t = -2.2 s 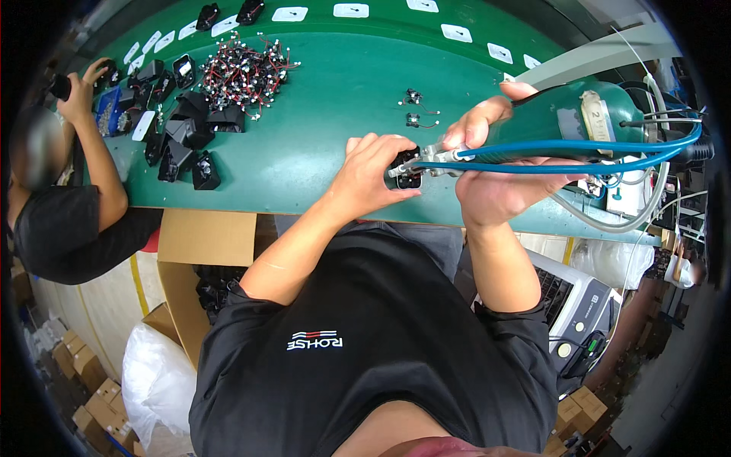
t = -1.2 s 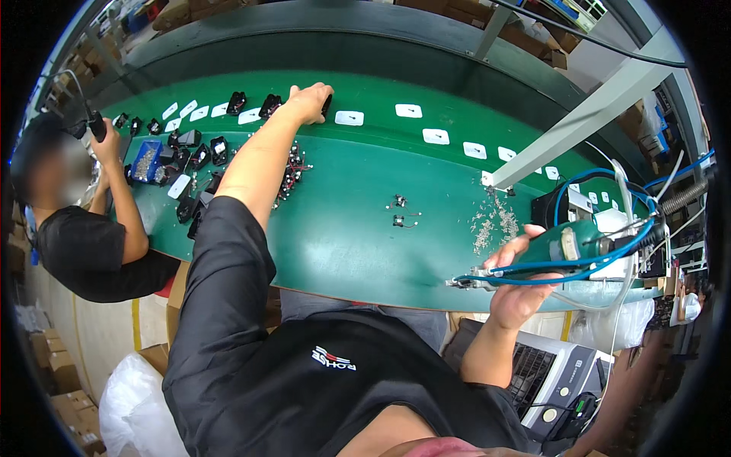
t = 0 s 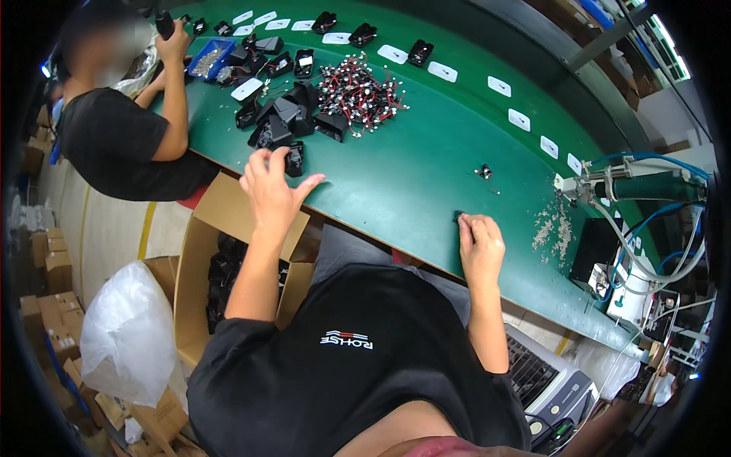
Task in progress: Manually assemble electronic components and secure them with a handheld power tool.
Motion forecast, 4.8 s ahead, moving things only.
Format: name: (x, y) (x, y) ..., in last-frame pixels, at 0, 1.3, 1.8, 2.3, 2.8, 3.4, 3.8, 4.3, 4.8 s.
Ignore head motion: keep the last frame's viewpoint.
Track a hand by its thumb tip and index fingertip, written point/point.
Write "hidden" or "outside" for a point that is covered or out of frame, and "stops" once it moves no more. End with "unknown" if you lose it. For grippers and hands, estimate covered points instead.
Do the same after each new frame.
green power screwdriver: (645, 186) (645, 186) (645, 186) (624, 245) (583, 220) (574, 213) (593, 209) (573, 206) (666, 274)
black plastic housing: (294, 159) (456, 209) (458, 215) (457, 209) (458, 210) (458, 210) (460, 212) (459, 212) (460, 132)
left hand: (318, 182)/(289, 145) (445, 229)/(465, 190) (447, 238)/(468, 194) (448, 236)/(452, 209) (449, 237)/(448, 213) (449, 237)/(444, 215) (450, 239)/(472, 193) (451, 240)/(473, 192) (450, 156)/(466, 111)
right hand: (464, 221)/(467, 221) (456, 224)/(461, 220) (468, 232)/(466, 211) (653, 272)/(643, 214) (604, 270)/(562, 176) (600, 260)/(558, 174) (621, 274)/(580, 168) (593, 253)/(543, 167) (676, 334)/(676, 222)

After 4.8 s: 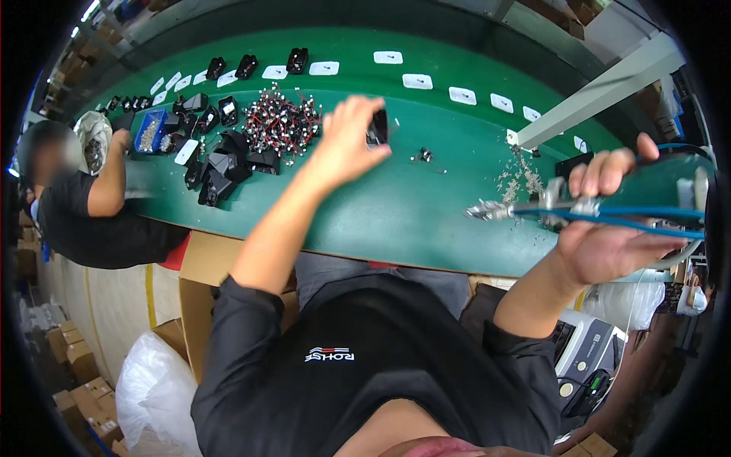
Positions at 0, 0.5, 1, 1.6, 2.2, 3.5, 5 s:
green power screwdriver: (645, 197) (622, 189) (599, 119) (599, 119) (599, 119) (599, 119) (514, 170)
black plastic housing: (377, 127) (352, 57) (318, 74) stops
black plastic housing: (264, 161) (264, 161) (264, 161) (234, 154) (295, 220) (392, 219) (399, 207)
small wired circuit board: (425, 154) (425, 154) (423, 152) (434, 211) (430, 219) (392, 224) (400, 214)
left hand: (381, 151)/(381, 102) (343, 72)/(347, 35) (245, 223)/(235, 211) (268, 174)/(274, 146) (304, 214)/(296, 204) (389, 231)/(400, 194) (406, 232)/(398, 212)
right hand: (681, 261)/(639, 129) (597, 236)/(633, 220) (423, 155)/(426, 145) (421, 214)/(431, 194) (437, 225)/(436, 217) (403, 234)/(398, 221) (581, 231)/(485, 131)

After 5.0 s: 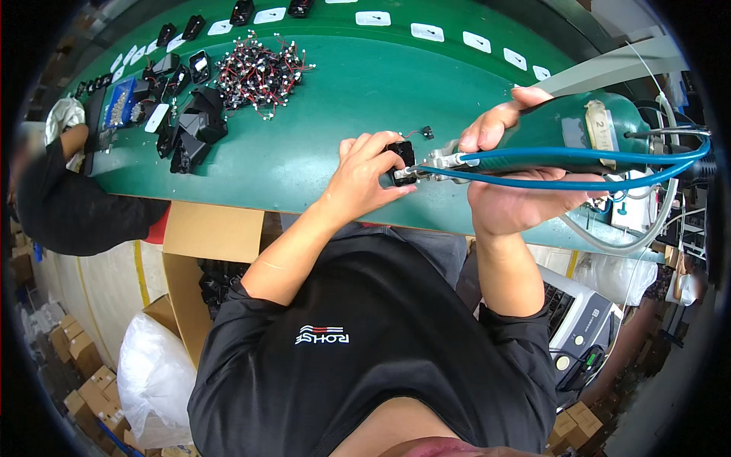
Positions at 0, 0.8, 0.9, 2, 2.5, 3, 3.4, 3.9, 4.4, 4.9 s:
green power screwdriver: (554, 135) (597, 137) (609, 139) (600, 103) (612, 188) (650, 154) stops
black plastic housing: (400, 162) (401, 162) (401, 163) (396, 160) (315, 15) (283, 9) stops
black plastic housing: (182, 160) (182, 160) (182, 160) (182, 160) (182, 160) (182, 160) (186, 160) (194, 152) (183, 189) (390, 160)
small wired circuit board: (427, 133) (427, 133) (427, 133) (427, 133) (427, 133) (427, 133) (427, 133) (399, 132) (416, 153) (418, 159)
left hand: (406, 190)/(398, 168) (406, 191)/(410, 143) (407, 191)/(412, 139) (401, 185)/(406, 132) (309, 27)/outside (163, 176)/(172, 188) (205, 162)/(176, 148) (217, 157)/(186, 143) (202, 188)/(172, 170) (376, 190)/(377, 126)
right hand: (611, 216)/(514, 84) (649, 209)/(565, 61) (667, 228)/(599, 56) (661, 182)/(580, 47) (630, 227)/(595, 151) (458, 148)/(466, 107) (417, 142)/(409, 120) (408, 137)/(399, 125) (419, 163)/(425, 154) (426, 168)/(429, 163)

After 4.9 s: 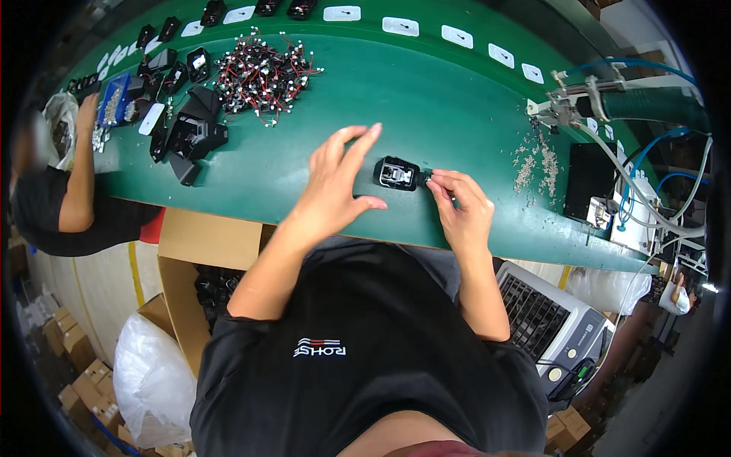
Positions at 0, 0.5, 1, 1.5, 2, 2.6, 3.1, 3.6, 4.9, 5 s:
green power screwdriver: (640, 105) (640, 105) (640, 105) (640, 105) (640, 105) (607, 181) (632, 197) (558, 188) (557, 156) (545, 160)
black plastic housing: (396, 174) (394, 181) (393, 189) (392, 187) stops
small wired circuit board: (426, 176) (406, 184) (396, 194) (389, 192) (388, 190) (390, 191) (391, 195) (392, 194) stops
left hand: (381, 204)/(385, 139) (403, 202)/(386, 153) (399, 212)/(399, 161) (394, 212)/(406, 153) (402, 214)/(391, 176) (403, 216)/(390, 189) (402, 213)/(391, 191) (406, 218)/(390, 190) (407, 220)/(402, 163) (407, 220)/(401, 162)
right hand: (432, 183)/(435, 178) (413, 190)/(418, 186) (402, 205)/(407, 199) (405, 211)/(397, 191) (661, 123)/(666, 119) (644, 290)/(618, 107) (683, 288)/(636, 115) (604, 270)/(530, 119) (611, 236)/(527, 95) (597, 239)/(510, 99)

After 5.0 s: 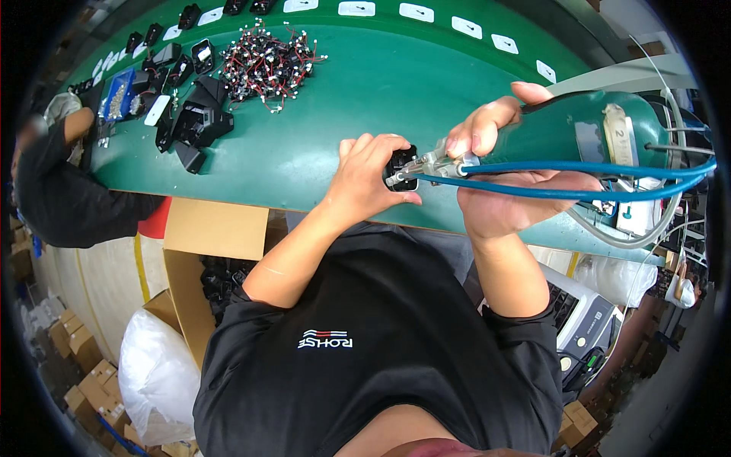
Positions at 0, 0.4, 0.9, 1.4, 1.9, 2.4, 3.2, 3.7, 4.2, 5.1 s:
green power screwdriver: (551, 137) (545, 136) (611, 144) (608, 208) (635, 185) (640, 106) stops
black plastic housing: (401, 168) (401, 169) (397, 168) outside outside outside outside outside outside hidden
black plastic housing: (190, 158) (190, 158) (190, 158) (190, 158) (190, 158) (197, 152) (268, 180) (364, 205) (368, 191) (387, 197)
small wired circuit board: hidden hidden hidden hidden hidden (317, 60) (428, 150) (420, 156) (425, 163) (391, 202)
left hand: (415, 205)/(408, 146) (416, 204)/(407, 147) (408, 201)/(405, 137) (310, 7)/outside (206, 56)/(200, 34) (226, 145)/(180, 129) (292, 193)/(273, 140) (345, 193)/(376, 168) (384, 210)/(380, 157) (384, 205)/(392, 169)
right hand: (606, 211)/(513, 73) (604, 201)/(508, 75) (675, 206)/(610, 58) (614, 245)/(585, 161) (643, 220)/(633, 147) (328, 82)/(323, 57) (419, 169)/(426, 152) (431, 162)/(423, 151) (432, 168)/(434, 162) (404, 216)/(406, 207)

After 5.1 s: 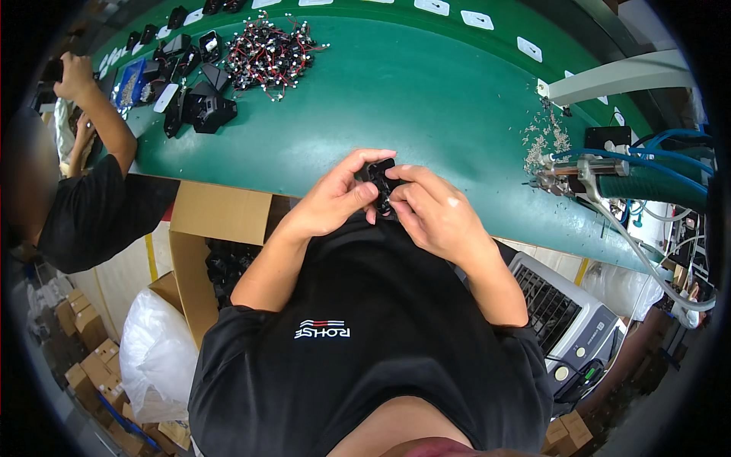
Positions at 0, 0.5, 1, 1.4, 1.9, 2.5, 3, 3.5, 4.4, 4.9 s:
green power screwdriver: (651, 183) (651, 183) (651, 183) (651, 183) (651, 183) (638, 141) (569, 141) (559, 136) (680, 126) (683, 121)
black plastic housing: (383, 186) (378, 190) (385, 187) (387, 185) (398, 150) (400, 147) (396, 149) (397, 148) (409, 144) (409, 144)
small wired circuit board: (385, 192) (382, 195) (387, 192) (393, 176) (399, 158) (400, 158) (394, 159) (395, 159) hidden hidden
left hand: (378, 194)/(390, 159) (386, 220)/(396, 155) (393, 213)/(393, 155) (391, 204)/(402, 156) (408, 176)/(407, 126) (410, 175)/(401, 149) (407, 178)/(396, 152) (407, 178)/(396, 154) (445, 142)/(454, 121) (513, 128)/(514, 122)
right hand: (398, 207)/(400, 198) (395, 214)/(401, 202) (401, 208)/(406, 203) (404, 206)/(406, 204) (618, 186)/(681, 208) (694, 214)/(626, 59) (622, 245)/(536, 66) (621, 236)/(531, 66) unknown

